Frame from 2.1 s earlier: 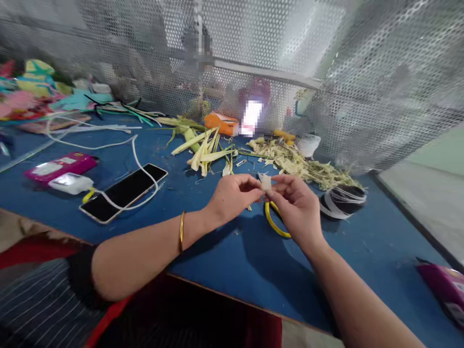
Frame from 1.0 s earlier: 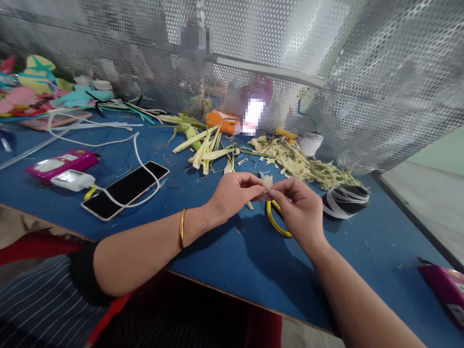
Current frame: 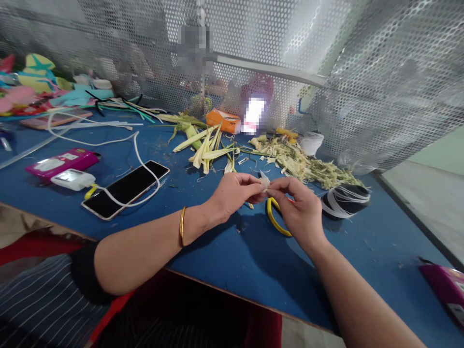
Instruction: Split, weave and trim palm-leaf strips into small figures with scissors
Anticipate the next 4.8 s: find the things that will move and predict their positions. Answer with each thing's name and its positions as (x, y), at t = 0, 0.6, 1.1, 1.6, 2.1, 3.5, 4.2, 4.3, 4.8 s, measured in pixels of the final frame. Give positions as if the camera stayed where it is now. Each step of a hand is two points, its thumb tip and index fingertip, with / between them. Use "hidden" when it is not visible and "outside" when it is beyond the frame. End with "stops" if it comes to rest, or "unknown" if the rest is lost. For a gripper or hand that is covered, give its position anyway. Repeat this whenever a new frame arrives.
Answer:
small folded pale leaf strip: (265, 185) (267, 187) (269, 186) (268, 187) (265, 189) (269, 192) (267, 190) (265, 187) (260, 177)
left hand: (267, 186)/(266, 190) (266, 182)/(268, 192) (272, 183)/(268, 192) (268, 182)/(261, 192) (268, 187)/(266, 192) (271, 193)/(270, 192) (267, 190)/(267, 190) (264, 186)/(264, 187) (257, 175)/(257, 176)
right hand: (270, 189)/(269, 193) (271, 186)/(274, 191) (271, 185)/(274, 191) (269, 189)/(271, 180) (269, 191)/(269, 196) (269, 189)/(275, 188) (272, 187)/(276, 186) (278, 185)/(280, 186) (282, 211)/(281, 196)

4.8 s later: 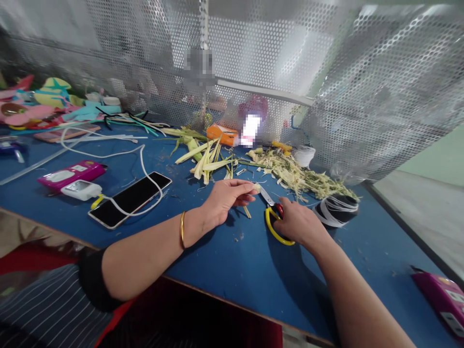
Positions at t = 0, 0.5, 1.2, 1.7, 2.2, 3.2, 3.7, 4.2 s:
small folded pale leaf strip: (257, 188) (248, 178) (244, 175) (243, 174) (242, 173) (261, 197) (262, 206) (264, 207)
scissors with yellow and red handles: (274, 213) (278, 198) (265, 206) (265, 207) (265, 207) (270, 227) (278, 226) (278, 226)
left hand: (254, 186)/(254, 187) (247, 176)/(247, 177) (242, 174)/(243, 173) (240, 175)/(243, 173) (241, 173)/(243, 172) (261, 196)/(262, 197) (266, 205)/(266, 207) (264, 207)/(266, 207)
right hand: (280, 221)/(278, 206) (269, 205)/(269, 190) (255, 212)/(258, 199) (257, 211)/(259, 197) (255, 210)/(255, 199) (270, 217)/(274, 220) (261, 203)/(259, 205) (303, 203)/(295, 201)

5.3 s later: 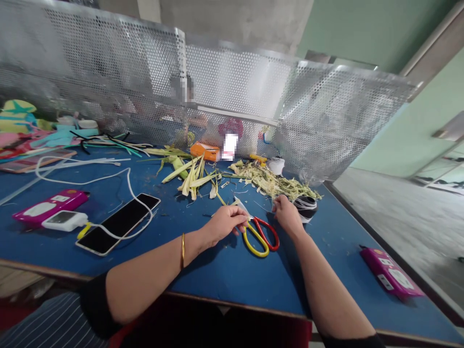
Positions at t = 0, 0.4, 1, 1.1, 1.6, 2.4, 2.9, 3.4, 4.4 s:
scissors with yellow and red handles: (256, 228) (256, 228) (256, 228) (256, 228) (256, 228) (255, 232) (302, 254) (294, 244) (281, 247)
black spool of white tie wire: (306, 207) (306, 207) (295, 205) (290, 204) (284, 202) stops
right hand: (277, 204)/(272, 203) (275, 209)/(272, 210) (260, 227)/(258, 233) (255, 235)/(251, 239) (244, 246)/(242, 250) (266, 242)/(259, 227) (294, 265)/(288, 246) (284, 237)/(287, 244) (275, 203)/(287, 198)

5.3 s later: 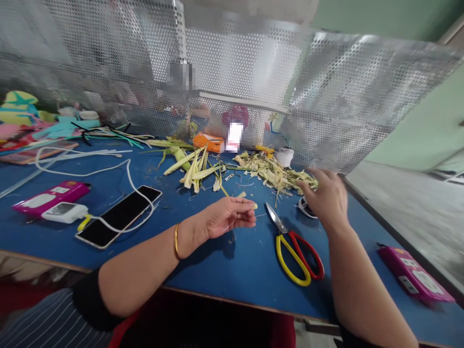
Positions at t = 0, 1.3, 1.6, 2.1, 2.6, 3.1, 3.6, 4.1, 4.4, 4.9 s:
small folded pale leaf strip: (254, 206) (245, 206) (244, 207) (263, 192) (255, 197) (254, 199) (253, 200) (242, 206) stops
cross-shaped woven leaf figure: (228, 195) (228, 195) (228, 195) (228, 195) (231, 200) (229, 202) (228, 204) (231, 204) (233, 204) (236, 203)
left hand: (258, 206)/(255, 208) (244, 206)/(245, 207) (247, 209)/(244, 209) (221, 197)/(222, 192) (233, 197)/(234, 199) (235, 195)/(237, 202) (238, 198)/(240, 204) (241, 202)/(245, 203) (242, 202)/(247, 204) (245, 204)/(248, 205)
right hand: (297, 180)/(303, 172) (243, 209)/(240, 207) (242, 208)/(243, 211) (266, 194)/(268, 195) (256, 199)/(259, 202) (256, 200)/(259, 202) (254, 201)/(257, 203) (244, 206)/(245, 208) (244, 205)/(248, 208) (244, 205)/(249, 209)

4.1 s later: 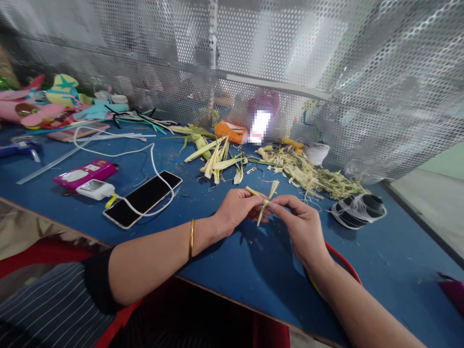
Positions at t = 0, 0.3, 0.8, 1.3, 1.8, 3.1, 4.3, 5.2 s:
cross-shaped woven leaf figure: (265, 201) (267, 202) (271, 201) (267, 200) (271, 204) (271, 209) stops
left hand: (266, 199)/(271, 200) (268, 199)/(274, 201) (271, 201)/(275, 203) (270, 197)/(271, 200) (271, 204)/(274, 207) (278, 209)/(271, 206) (273, 206)/(267, 205) (271, 213)/(271, 214)
right hand: (271, 203)/(271, 206) (271, 203)/(275, 207) (271, 203)/(276, 207) (273, 210)/(266, 209) (278, 203)/(280, 210) (275, 202)/(279, 200) (276, 203)/(274, 198) (272, 210)/(274, 219)

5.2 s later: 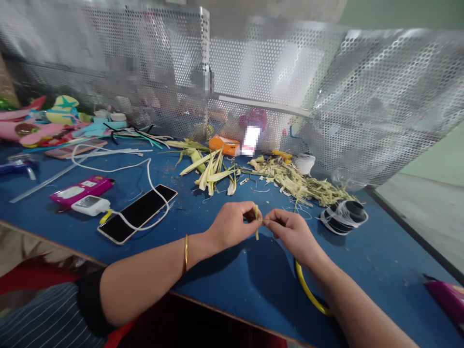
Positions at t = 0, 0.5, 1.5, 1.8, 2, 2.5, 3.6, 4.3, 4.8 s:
cross-shaped woven leaf figure: (258, 219) (252, 220) (257, 217) (257, 219) (251, 215) (249, 211) (244, 188) (243, 190) (245, 192)
left hand: (263, 223)/(262, 224) (259, 217)/(254, 215) (258, 220)/(261, 223) (264, 221)/(263, 223) (259, 213)/(256, 214) (257, 210)/(252, 213) (250, 182)/(248, 186) (247, 183)/(245, 188) (251, 187)/(249, 191)
right hand: (263, 220)/(266, 228) (265, 219)/(256, 219) (265, 216)/(270, 223) (265, 216)/(268, 222) (288, 203)/(284, 202) (303, 220)/(299, 217) (250, 190)/(256, 194) (250, 186)/(254, 192) (247, 183)/(249, 188)

